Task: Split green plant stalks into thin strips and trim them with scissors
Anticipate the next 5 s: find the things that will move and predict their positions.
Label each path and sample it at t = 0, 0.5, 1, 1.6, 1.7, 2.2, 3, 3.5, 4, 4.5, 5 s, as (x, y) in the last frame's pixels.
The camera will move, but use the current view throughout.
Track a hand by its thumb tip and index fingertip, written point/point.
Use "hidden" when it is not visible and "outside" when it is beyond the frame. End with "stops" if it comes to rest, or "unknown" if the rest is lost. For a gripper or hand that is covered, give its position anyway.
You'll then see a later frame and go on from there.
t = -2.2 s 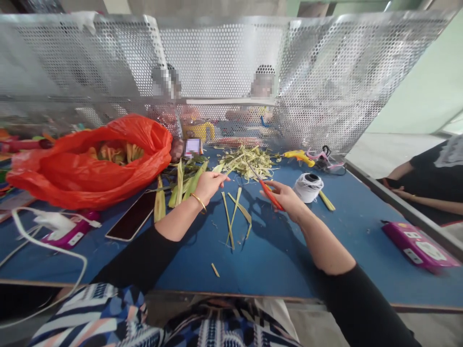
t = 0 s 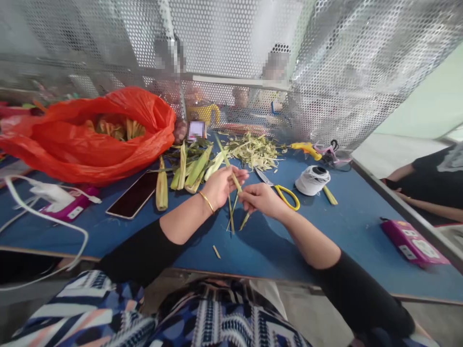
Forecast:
bunch of thin green strips: (233, 175) (221, 160) (215, 164) (228, 167) (226, 165) (222, 157) (242, 183) (216, 147) (206, 144) (246, 151) (251, 159)
left hand: (231, 167)/(235, 170) (225, 163)/(228, 167) (221, 161)/(226, 160) (233, 165)/(235, 168) (230, 164)/(232, 168) (227, 161)/(233, 164) (245, 180)/(251, 189) (222, 147)/(221, 159) (213, 149)/(216, 154) (251, 155)/(262, 157) (255, 157)/(264, 158)
right hand: (239, 193)/(241, 203) (248, 181)/(245, 185) (263, 168)/(267, 170) (233, 185)/(236, 191) (241, 181)/(242, 189) (242, 188)/(245, 192) (246, 176)/(255, 183) (246, 173)/(242, 174) (245, 178)/(241, 181) (272, 163)/(275, 167) (261, 182)/(261, 184)

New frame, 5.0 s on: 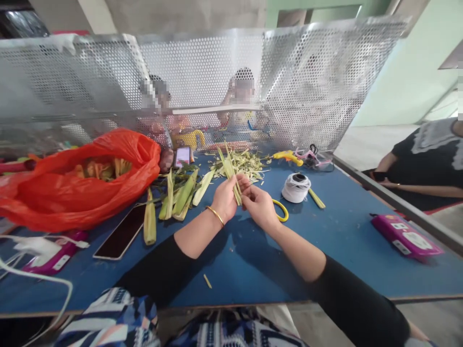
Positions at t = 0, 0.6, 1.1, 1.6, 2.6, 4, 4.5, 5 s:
bunch of thin green strips: (232, 177) (229, 182) (232, 184) (236, 170) (251, 189) (245, 188) stops
left hand: (235, 176)/(242, 176) (233, 174)/(234, 178) (233, 176)/(234, 178) (241, 174)/(240, 184) (242, 196)/(239, 210) (241, 194)/(244, 203) (242, 197)/(246, 206) unknown
right hand: (243, 199)/(244, 201) (235, 203)/(239, 203) (235, 202)/(241, 204) (247, 185)/(250, 192) (263, 174)/(269, 180) (238, 252)/(234, 250) unknown

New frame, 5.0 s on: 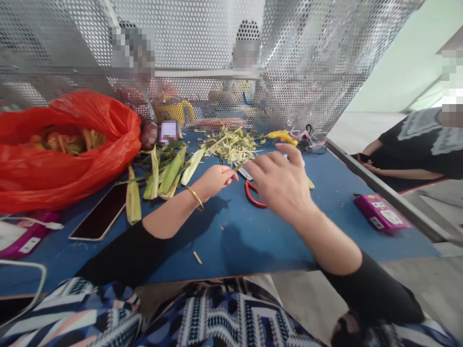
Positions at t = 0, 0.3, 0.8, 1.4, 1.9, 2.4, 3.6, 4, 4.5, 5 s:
scissors with red and yellow handles: (252, 189) (252, 189) (252, 189) (252, 189) (252, 189) (252, 189) (252, 189) (252, 189) (265, 198) (261, 220)
white thread spool: (293, 165) (294, 163) (280, 165) (262, 163) (267, 166) (279, 165) (293, 164) (286, 167) stops
bunch of thin green strips: (237, 170) (235, 170) (203, 192) (216, 200) (208, 199) (201, 194) stops
right hand: (253, 174)/(248, 179) (274, 177)/(275, 182) (247, 166)/(244, 170) (234, 202)/(236, 205) (262, 164)/(270, 154) (279, 166)/(275, 151) (284, 160)/(300, 152) (275, 166)/(286, 158) (271, 209)/(267, 191) (264, 198)/(256, 217)

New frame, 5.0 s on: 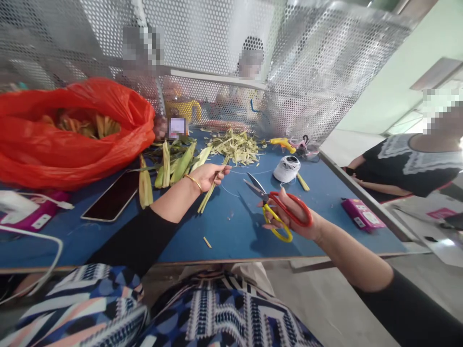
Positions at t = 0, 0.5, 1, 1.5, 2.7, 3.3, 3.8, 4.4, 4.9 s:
scissors with red and yellow handles: (273, 205) (266, 192) (273, 200) stops
bunch of thin green strips: (212, 188) (212, 189) (209, 185) (216, 186) (218, 186) (237, 184) (234, 166) stops
left hand: (224, 168)/(229, 168) (227, 169)/(231, 170) (231, 165)/(233, 168) (236, 167)/(238, 170) (235, 175)/(236, 178) (235, 185)/(236, 195) (232, 168)/(235, 177) (236, 170)/(237, 180) (235, 170)/(235, 176)
right hand: (273, 190)/(263, 208) (253, 182)/(255, 194) (264, 193)/(261, 187) (242, 167)/(245, 173) (254, 167)/(249, 163) (247, 172)/(249, 179) (243, 173)/(245, 182) stops

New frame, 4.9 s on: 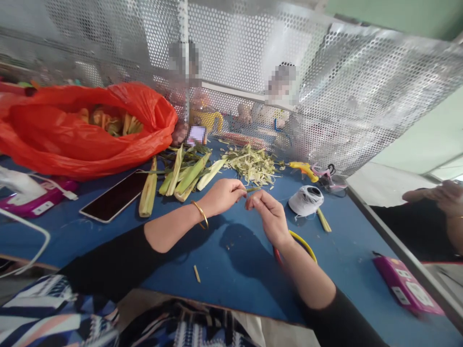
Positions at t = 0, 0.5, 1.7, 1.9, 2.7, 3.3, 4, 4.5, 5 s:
bunch of thin green strips: (247, 191) (219, 202) (253, 192) (247, 193) (224, 212) (226, 209) (227, 219) (230, 223) (233, 224)
left hand: (245, 192)/(243, 199) (243, 207)/(242, 214) (251, 193)/(249, 200) (243, 192)/(244, 199) (250, 194)/(248, 199) (256, 205)/(250, 209) (245, 201)/(246, 203) (245, 197)/(250, 199) (245, 194)/(249, 195)
right hand: (254, 197)/(251, 210) (249, 203)/(254, 215) (263, 190)/(263, 197) (254, 197)/(252, 207) (260, 192)/(259, 200) (257, 196)/(258, 208) (248, 202)/(247, 211) (263, 191)/(258, 202) (243, 202)/(242, 206)

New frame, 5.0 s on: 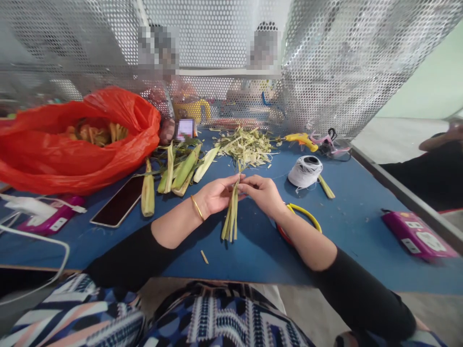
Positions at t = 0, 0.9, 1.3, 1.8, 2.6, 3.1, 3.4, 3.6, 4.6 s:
bunch of thin green strips: (232, 208) (233, 219) (234, 222) (232, 225) (231, 229) (231, 230) (232, 229) (233, 228) (232, 221)
left hand: (240, 177)/(243, 177) (243, 193)/(240, 190) (243, 192)/(245, 194) (240, 192)/(242, 194) (244, 194)/(244, 199) (242, 197)/(246, 201) (243, 194)/(245, 198) (244, 193)/(245, 196) (243, 190)/(243, 190)
right hand: (238, 185)/(238, 189) (245, 185)/(248, 189) (244, 189)/(246, 191) (246, 190)/(239, 193) (253, 201)/(252, 204) (242, 186)/(245, 193) (246, 188)/(244, 186) (242, 198)/(247, 200) (245, 191)/(244, 198)

